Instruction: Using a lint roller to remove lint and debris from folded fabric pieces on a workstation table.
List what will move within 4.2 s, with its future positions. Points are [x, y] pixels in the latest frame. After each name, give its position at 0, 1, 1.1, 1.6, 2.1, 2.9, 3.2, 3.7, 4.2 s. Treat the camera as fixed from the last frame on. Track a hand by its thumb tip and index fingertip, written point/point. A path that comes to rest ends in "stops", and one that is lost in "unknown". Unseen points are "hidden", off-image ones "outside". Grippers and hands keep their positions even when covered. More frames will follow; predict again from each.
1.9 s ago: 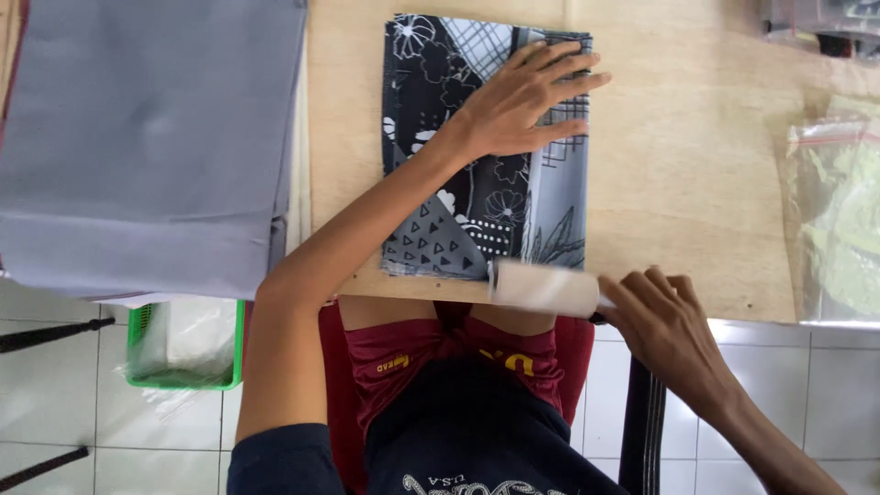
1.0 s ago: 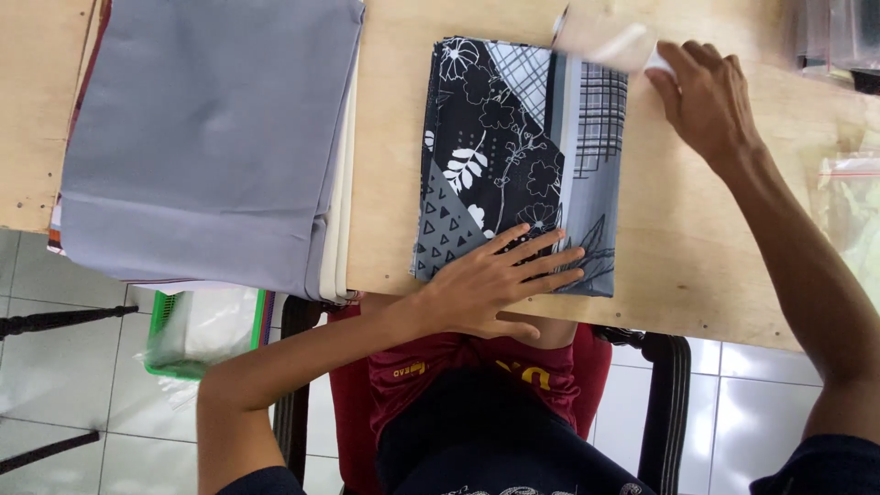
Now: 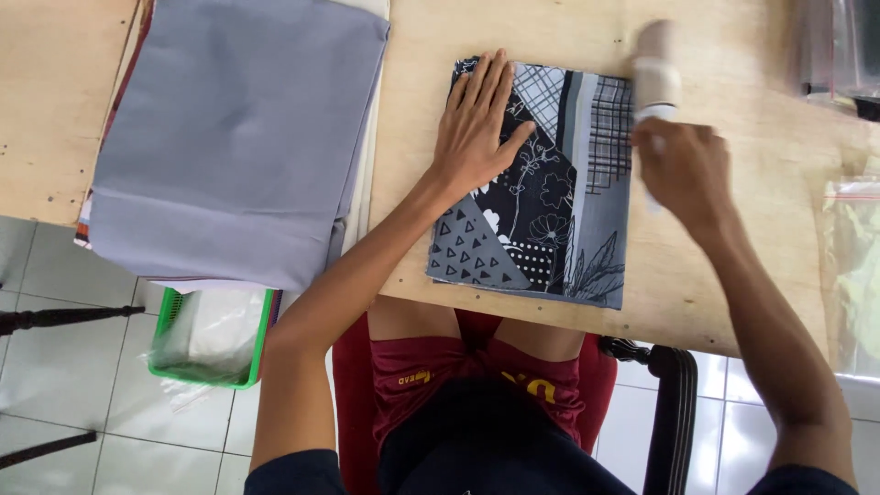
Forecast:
lint roller with white handle: [655, 94] [504, 310] [512, 286] [502, 329] [668, 162] [716, 40] [663, 90] [608, 122] [862, 130]
folded blue-gray and black patterned fabric: [533, 182] [533, 182] [533, 182] [533, 182] [533, 182] [533, 182] [535, 177] [542, 195] [602, 266]
left hand: [535, 121]/[512, 62] [516, 110]/[538, 79] [514, 111]/[537, 79] [514, 109]/[539, 80] [602, 336]/[652, 285] [650, 319]/[636, 272] [674, 286]/[622, 266] [655, 318]/[598, 289] [539, 245]/[540, 251]
right hand: [642, 137]/[632, 135] [549, 324]/[549, 297] [563, 298]/[554, 279] [564, 322]/[539, 312] [706, 195]/[715, 175] [725, 82]/[730, 81] [665, 134]/[678, 111] [636, 150]/[645, 136] [833, 170]/[856, 120]

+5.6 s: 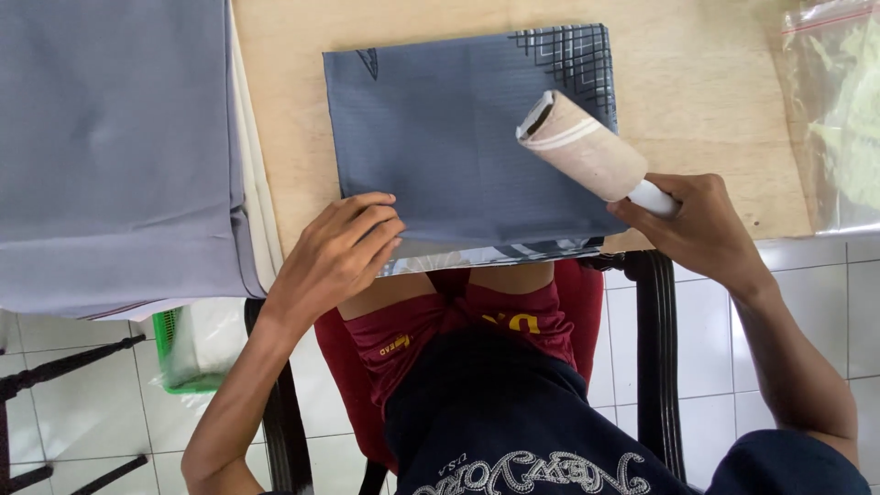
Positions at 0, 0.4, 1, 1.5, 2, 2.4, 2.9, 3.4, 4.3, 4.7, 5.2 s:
lint roller with white handle: [594, 157] [606, 160] [514, 158] [353, 86] [402, 19] [434, 88] [603, 50] [603, 145] [606, 98] [504, 65] [397, 200]
left hand: [396, 233]/[397, 230] [390, 242]/[393, 243] [458, 282]/[473, 229] [459, 308]/[474, 229] [391, 185]/[382, 135] [409, 94]/[382, 37] [430, 104]/[398, 38] [608, 296]/[655, 240] [593, 295]/[624, 234] [344, 169]/[356, 168] [409, 67]/[403, 61]
right hand: [616, 210]/[626, 215] [620, 222]/[648, 240] [575, 189]/[571, 157] [407, 88]/[407, 68] [464, 98]/[462, 74] [443, 176]/[436, 180] [611, 133]/[596, 141] [667, 183]/[660, 145] [663, 118]/[662, 93] [562, 107]/[562, 73] [461, 211]/[451, 192]

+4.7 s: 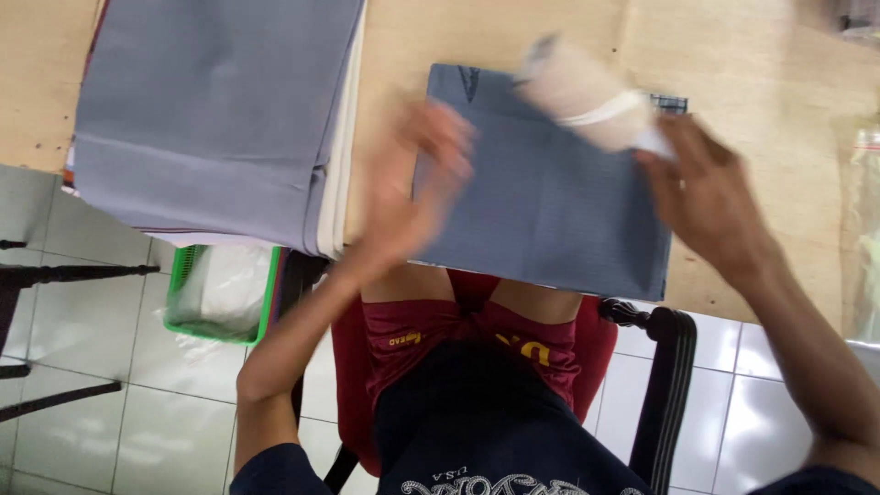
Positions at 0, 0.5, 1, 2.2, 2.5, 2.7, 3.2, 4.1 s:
lint roller with white handle: [598, 104] [463, 197] [443, 301] [558, 268] [674, 288] [687, 289] [645, 201] [728, 104]
left hand: [455, 148]/[463, 150] [507, 85]/[502, 79] [493, 84]/[502, 57] [504, 222]/[512, 187] [503, 222]/[511, 190] [512, 234]/[516, 197] [634, 336]/[681, 274] [680, 215]/[704, 166]
right hand: [641, 154]/[648, 125] [518, 223]/[515, 203] [492, 350]/[488, 326] [553, 323]/[543, 300] [644, 333]/[629, 339] [670, 342]/[670, 340] [692, 229]/[700, 211] [769, 146]/[784, 123]

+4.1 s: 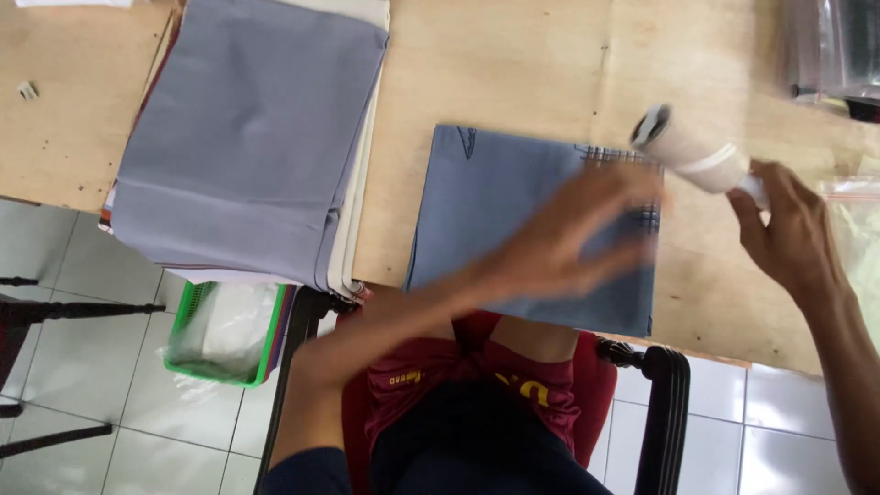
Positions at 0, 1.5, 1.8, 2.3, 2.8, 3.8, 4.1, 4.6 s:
lint roller with white handle: [698, 155] [634, 223] [645, 156] [567, 151] [476, 115] [446, 302] [474, 334] [499, 294]
left hand: [652, 248]/[670, 207] [592, 385]/[658, 352] [593, 379]/[663, 357] [515, 307]/[541, 270] [478, 302]/[499, 253] [502, 155]/[500, 151] [493, 189]/[503, 182] [477, 253]/[484, 221]
right hand: [738, 192]/[749, 172] [682, 247]/[680, 218] [682, 174]/[686, 161] [615, 193]/[607, 179] [515, 138]/[517, 126] [507, 317]/[491, 302] [506, 379]/[508, 378] [497, 349]/[486, 331]

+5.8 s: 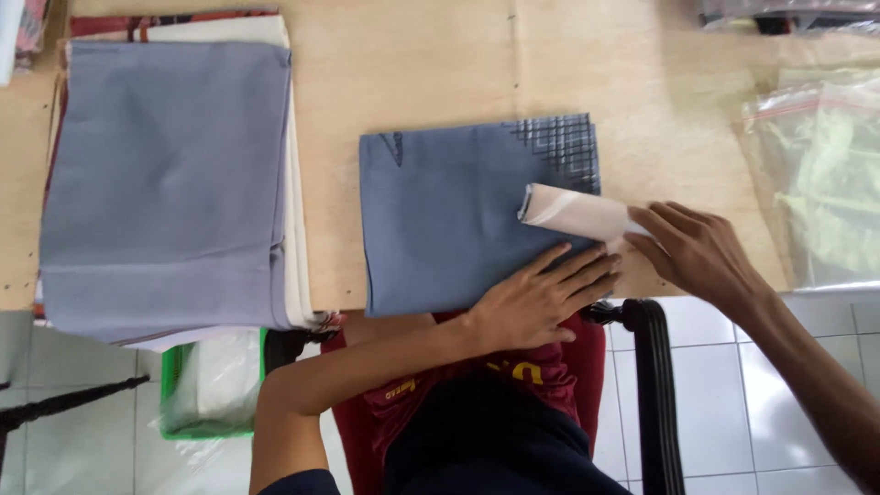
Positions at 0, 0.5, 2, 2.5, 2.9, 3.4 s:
lint roller with white handle: [586, 216] [590, 127] [574, 1] [550, 83] [557, 78] [569, 65]
left hand: [574, 338]/[621, 277] [562, 336]/[623, 272] [462, 276]/[462, 214] [424, 153]/[404, 141] [393, 151]/[388, 139] [392, 155]/[386, 106]
right hand: [628, 236]/[631, 215] [627, 138]/[632, 124] [558, 45]/[578, 47] [564, 131]/[585, 129] [570, 133]/[586, 121] [581, 113]/[596, 106]

